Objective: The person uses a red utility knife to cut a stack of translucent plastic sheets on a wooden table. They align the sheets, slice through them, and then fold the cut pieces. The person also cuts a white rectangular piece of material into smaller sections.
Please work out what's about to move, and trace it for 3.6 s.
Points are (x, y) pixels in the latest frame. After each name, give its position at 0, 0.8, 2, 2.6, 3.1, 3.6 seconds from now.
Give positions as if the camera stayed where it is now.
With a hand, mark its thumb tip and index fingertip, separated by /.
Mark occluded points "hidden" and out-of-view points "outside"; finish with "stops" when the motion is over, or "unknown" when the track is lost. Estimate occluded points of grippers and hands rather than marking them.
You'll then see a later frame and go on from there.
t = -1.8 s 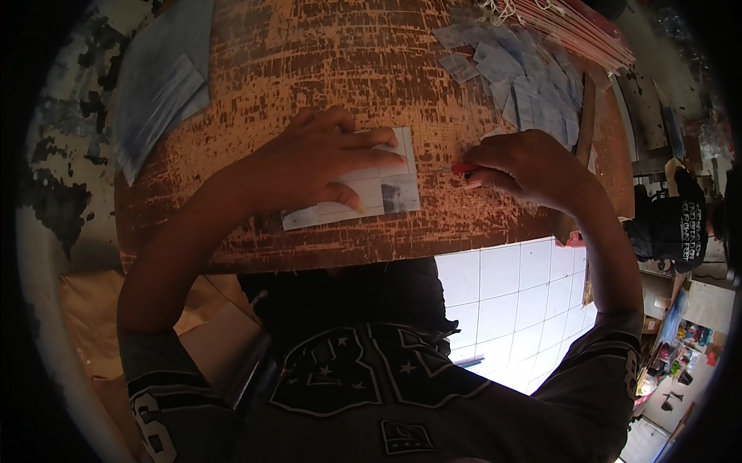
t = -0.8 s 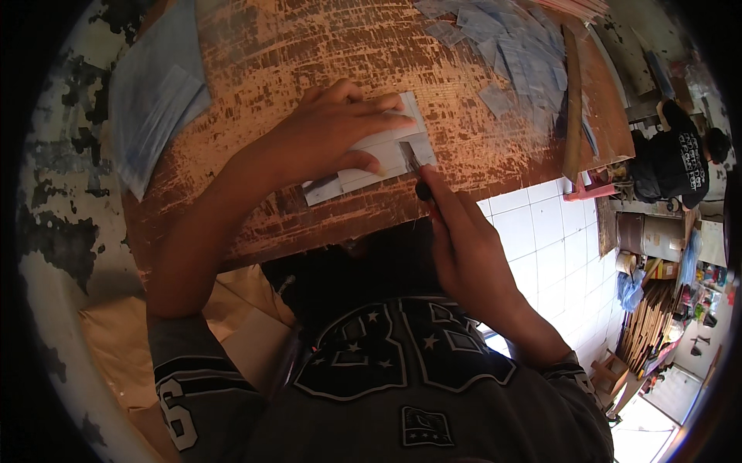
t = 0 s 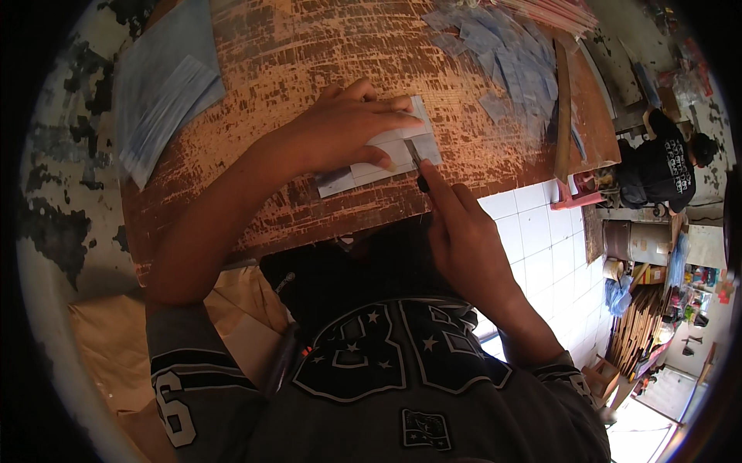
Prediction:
red utility knife: (424, 185) (427, 204) (423, 203) (438, 202) (521, 196) (486, 218)
right hand: (440, 215)/(429, 163) (439, 252)/(435, 187) (439, 262)/(432, 202) (454, 259)/(454, 200) (512, 214)/(528, 176) (491, 252)/(493, 203)

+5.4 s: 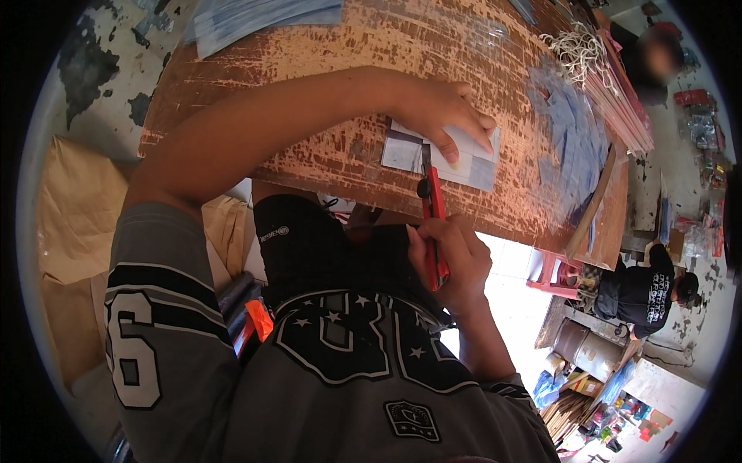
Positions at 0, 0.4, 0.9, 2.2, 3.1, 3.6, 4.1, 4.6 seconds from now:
red utility knife: (434, 208) (432, 205) (432, 208) (422, 233) (536, 251) (522, 232) (497, 210) (495, 210)
left hand: (452, 166)/(486, 148) (453, 169)/(487, 149) (452, 168)/(486, 150) (451, 167)/(484, 148) (448, 166)/(483, 151) (440, 167)/(472, 147) (431, 166)/(468, 148) (415, 128)/(438, 113)
right hand: (411, 231)/(422, 231) (408, 226)/(419, 223) (408, 234)/(420, 233) (402, 265)/(411, 267) (578, 251)/(556, 238) (521, 196)/(508, 177) (484, 198)/(484, 166) (483, 195)/(483, 167)

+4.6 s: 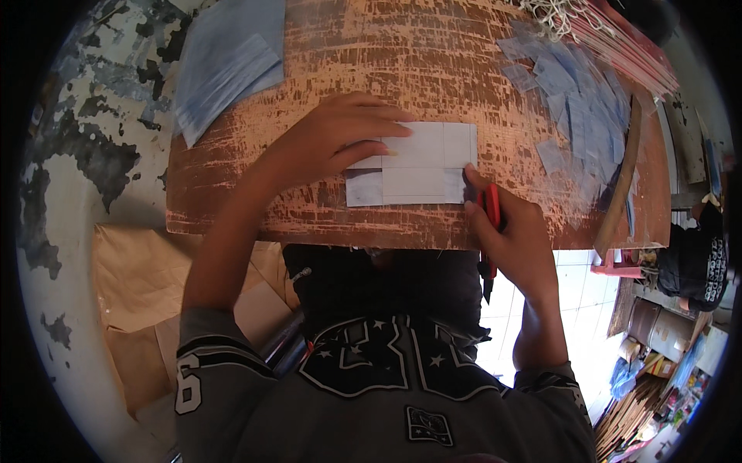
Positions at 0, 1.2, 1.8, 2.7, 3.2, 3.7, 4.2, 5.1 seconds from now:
red utility knife: (493, 220) (504, 227) (506, 229) (498, 225) (493, 212) (495, 216) (525, 211) (424, 151)
left hand: (381, 158)/(402, 133) (367, 217)/(363, 164) (369, 219)/(363, 171) (366, 215)/(362, 165) (356, 185)/(364, 152) (353, 153)/(387, 147) (367, 154)/(390, 147) (371, 150)/(393, 145)
right hand: (473, 207)/(471, 174) (485, 223)/(480, 185) (485, 226)/(481, 187) (480, 219)/(477, 181) (476, 211)/(472, 175) (475, 206)/(473, 171) (519, 182)/(503, 151) (430, 159)/(426, 138)

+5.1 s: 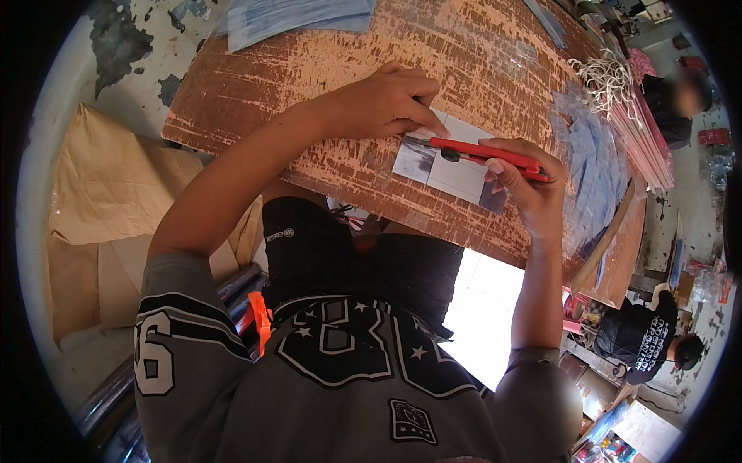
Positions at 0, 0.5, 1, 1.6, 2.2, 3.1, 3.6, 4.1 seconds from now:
red utility knife: (481, 154) (483, 151) (485, 151) (493, 153) (501, 155) (526, 155) (606, 176) (588, 165)
left hand: (419, 133)/(442, 137) (419, 133)/(442, 135) (419, 131)/(444, 135) (420, 137)/(443, 136) (420, 134)/(445, 136) (412, 131)/(437, 135) (406, 136)/(430, 132) (401, 125)/(426, 119)
right hand: (486, 163)/(484, 144) (487, 160)/(486, 142) (492, 162)/(489, 143) (501, 160)/(498, 146) (510, 162)/(506, 147) (544, 161)/(538, 136) (588, 187)/(603, 169) (570, 187)/(581, 163)

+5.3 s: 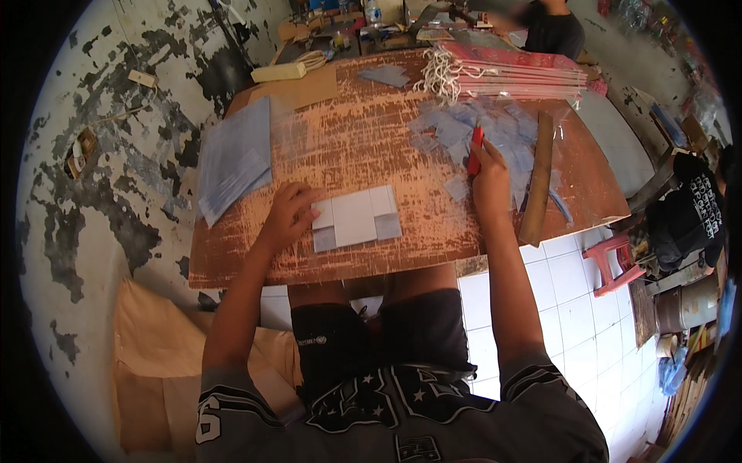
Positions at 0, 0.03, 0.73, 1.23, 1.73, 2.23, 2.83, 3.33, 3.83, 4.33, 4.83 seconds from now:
white T-shaped card template: (354, 215) (354, 215) (354, 215) (354, 215) (354, 215) (354, 215) (354, 215) (360, 219) (433, 138) (442, 133) (442, 133)
left hand: (318, 210)/(322, 191) (318, 210)/(321, 191) (312, 208)/(316, 188) (310, 209)/(313, 188) (313, 208)/(315, 188) (312, 206)/(314, 185) (315, 212)/(313, 192) (328, 243)/(321, 238) (334, 242)/(323, 241) (328, 239)/(324, 232) (319, 234)/(314, 227)
right hand: (481, 166)/(476, 143) (482, 165)/(476, 142) (487, 167)/(482, 141) (492, 161)/(488, 137) (462, 176)/(454, 158) (341, 292)/(325, 288) (395, 205)/(379, 181) (391, 212)/(391, 184) (453, 152)/(462, 145) (405, 208)/(410, 207) (409, 208)/(411, 205)

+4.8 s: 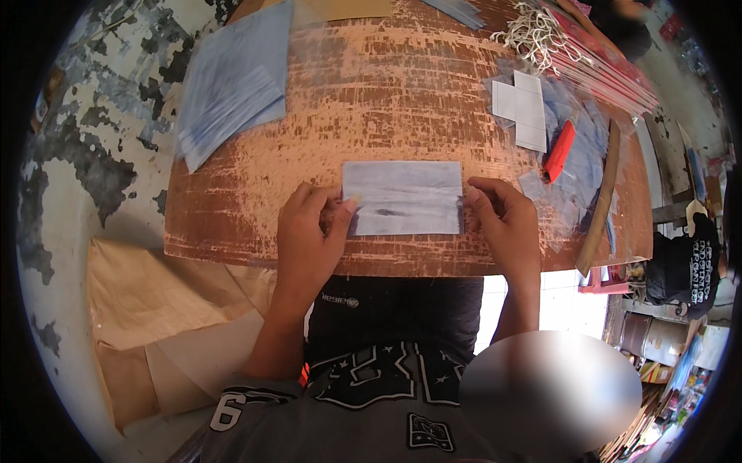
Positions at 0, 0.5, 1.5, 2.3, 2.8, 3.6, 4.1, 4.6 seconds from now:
small stack of translucent plastic sheets: (402, 198) (399, 193) (393, 201) (393, 203) (394, 205) (392, 215) (396, 223) (472, 183)
left hand: (348, 204)/(340, 191) (345, 206)/(336, 188) (339, 221)/(333, 199) (363, 216)/(354, 201) (362, 215)/(356, 205) (347, 220)/(334, 216) (355, 220)/(350, 204) (240, 191)/(251, 200)
right hand: (473, 194)/(471, 187) (483, 202)/(476, 184) (456, 201)/(458, 183) (450, 207)/(454, 174) (446, 208)/(466, 163) (458, 228)/(455, 201) (445, 243)/(443, 229) (520, 199)/(505, 199)

